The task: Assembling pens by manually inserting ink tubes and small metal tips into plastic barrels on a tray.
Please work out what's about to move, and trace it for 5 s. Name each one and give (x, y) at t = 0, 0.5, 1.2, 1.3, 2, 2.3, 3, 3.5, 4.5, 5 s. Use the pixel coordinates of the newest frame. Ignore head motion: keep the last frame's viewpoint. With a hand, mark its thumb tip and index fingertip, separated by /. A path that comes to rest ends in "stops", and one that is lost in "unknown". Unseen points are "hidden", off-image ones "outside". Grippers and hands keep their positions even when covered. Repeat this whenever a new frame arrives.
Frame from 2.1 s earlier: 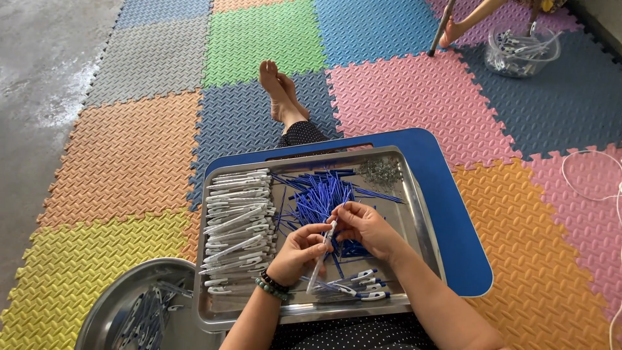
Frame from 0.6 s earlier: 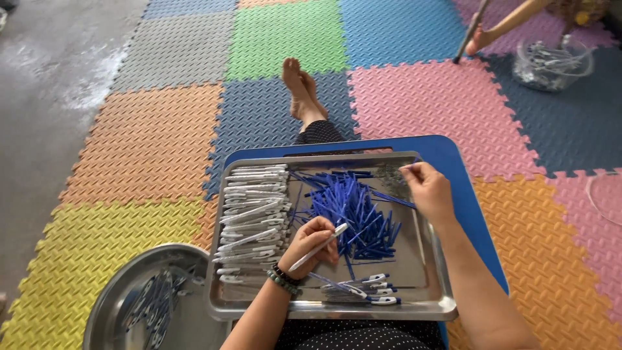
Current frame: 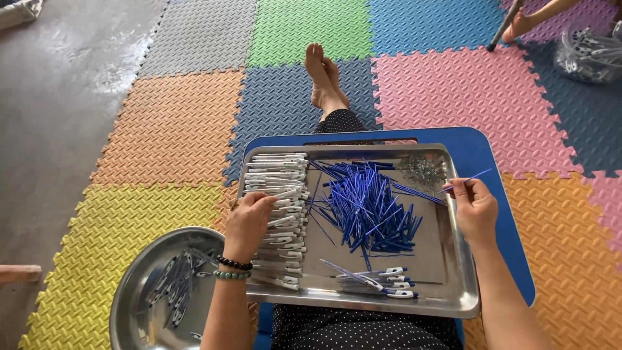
thin blue rod: (466, 180) (470, 180) (470, 182) (469, 179) (471, 167) (397, 192) (388, 208) (386, 212) (392, 202) hidden
white and clear pen barrel: (354, 275) (354, 275) (354, 275) (354, 275) (353, 223) (350, 223) (351, 223) (352, 225) (348, 222) (362, 243)
left hand: (272, 205)/(277, 199) (295, 209)/(283, 183) (306, 223)/(297, 195) (327, 239)/(327, 227) (354, 227)/(356, 206) (351, 221)/(350, 204) (347, 224)/(350, 209) (348, 225)/(351, 211) (346, 221)/(348, 207) (361, 244)/(369, 230)
right hand: (458, 180)/(452, 185) (460, 180)/(454, 185) (462, 180)/(455, 186) (461, 180)/(455, 185) (464, 168)/(460, 164) (387, 196)/(385, 196) (362, 216)/(366, 212) (358, 219)/(362, 215) (372, 215)/(384, 186) (373, 211)/(375, 218)

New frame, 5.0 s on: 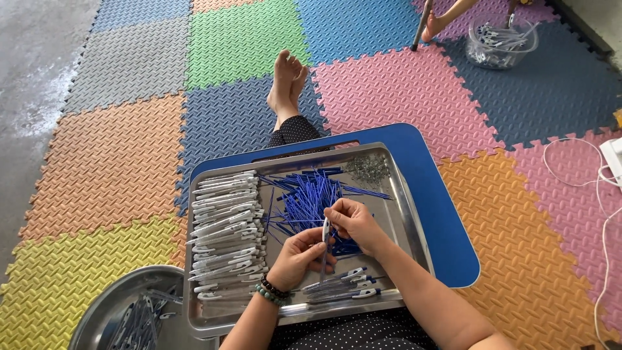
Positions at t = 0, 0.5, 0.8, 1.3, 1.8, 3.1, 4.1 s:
thin blue rod: hidden hidden hidden (339, 193) (335, 201) (400, 142) (405, 159)
white and clear pen barrel: (325, 245) (327, 256) (324, 267) (313, 252) (318, 260) (311, 258) (228, 242)
blue ink tube with plunger: (328, 216) (356, 202) (349, 212) hidden hidden hidden hidden
left hand: (323, 245)/(329, 230) (327, 255)/(335, 240) (324, 265)/(337, 230) (313, 248)/(317, 214) (318, 248)/(320, 223) (310, 242)/(316, 235) (244, 245)/(248, 235)
right hand: (327, 212)/(331, 218) (380, 175)/(370, 174) (365, 182)/(362, 183) (336, 199)/(336, 197) (332, 200)/(328, 207) (389, 146)/(389, 151) (394, 167)/(394, 171)

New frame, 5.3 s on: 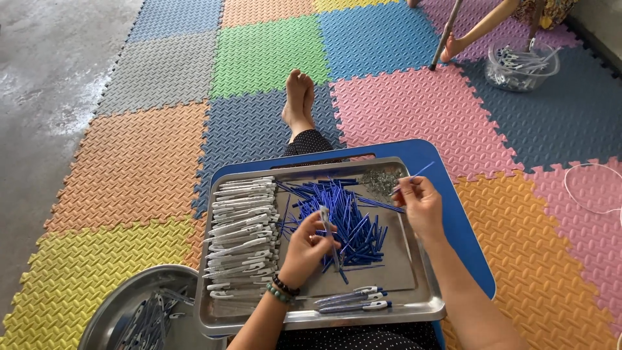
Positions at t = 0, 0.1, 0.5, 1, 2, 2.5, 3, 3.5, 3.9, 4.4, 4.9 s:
thin blue rod: (414, 176) (395, 181) (353, 211) (349, 214) (341, 242) hidden hidden hidden hidden hidden (341, 225)
white and clear pen barrel: (330, 236) (326, 232) (323, 233) (326, 235) (324, 233) (326, 237) (340, 249) (341, 260) (335, 261) (324, 260) (307, 257)
blue ink tube with plunger: hidden hidden hidden hidden hidden hidden (346, 224) (365, 216) hidden hidden hidden
left hand: (331, 241)/(327, 212) (323, 230)/(318, 209) (321, 232)/(317, 215) (325, 235)/(319, 218) (326, 236)/(318, 220) (330, 242)/(326, 225) (341, 257)/(344, 238) (344, 267)/(347, 234) (337, 254)/(338, 223) (324, 244)/(330, 235) (309, 239)/(319, 238)
right hand: (402, 182)/(401, 184) (386, 186)/(384, 187) (336, 220)/(339, 217) (332, 224)/(334, 221) (327, 235)/(325, 229) (339, 222)/(340, 209) (345, 218)/(344, 224) (380, 193)/(369, 193) (345, 216)/(340, 210) (338, 226)/(330, 234) (344, 222)/(339, 220)

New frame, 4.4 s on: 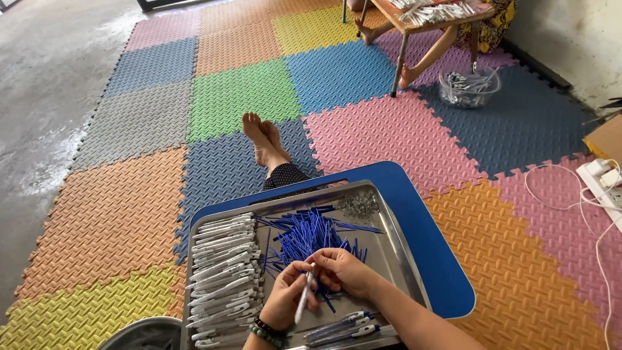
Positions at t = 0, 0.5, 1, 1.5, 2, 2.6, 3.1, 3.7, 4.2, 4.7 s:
thin blue rod: hidden (319, 255) (321, 253) (325, 249) (346, 226) (396, 190) (397, 193) (394, 197) stops
white and clear pen barrel: (305, 293) (288, 292) (299, 300) (294, 299) (293, 302) (296, 282) (217, 248) hidden hidden hidden
left hand: (304, 276)/(310, 266) (289, 273)/(299, 271) (300, 278)/(304, 273) (298, 278)/(304, 277) (296, 281)/(301, 278) (284, 264)/(289, 253) (219, 243)/(215, 250) (220, 244)/(212, 252) (342, 331)/(344, 316) (339, 325)/(345, 315)
right hand: (316, 256)/(309, 265) (321, 252)/(317, 250) (322, 252)/(315, 253) (323, 254)/(318, 249) (345, 228)/(341, 221) (385, 192)/(386, 190) stops

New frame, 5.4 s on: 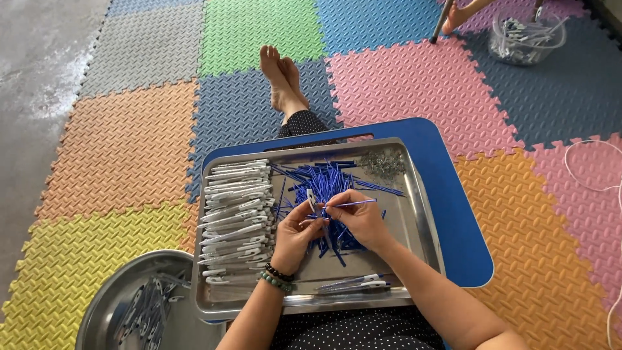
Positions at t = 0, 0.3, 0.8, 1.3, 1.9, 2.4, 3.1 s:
thin blue rod: (351, 203) (349, 202) (346, 210) (338, 199) (345, 196) stops
white and clear pen barrel: (317, 214) (321, 217) (321, 216) (315, 214) (335, 238) (328, 243) (324, 245)
left hand: (319, 220)/(312, 199) (324, 224)/(316, 203) (326, 225)/(315, 204) (318, 219)/(310, 199) (336, 248)/(338, 225) (332, 249)/(332, 214) (323, 235)/(330, 214)
right hand: (326, 209)/(330, 205) (325, 212)/(327, 206) (323, 212)/(325, 208) (332, 207)/(340, 174) (347, 186)/(343, 191) (355, 180)/(349, 183) (350, 187)/(344, 194)

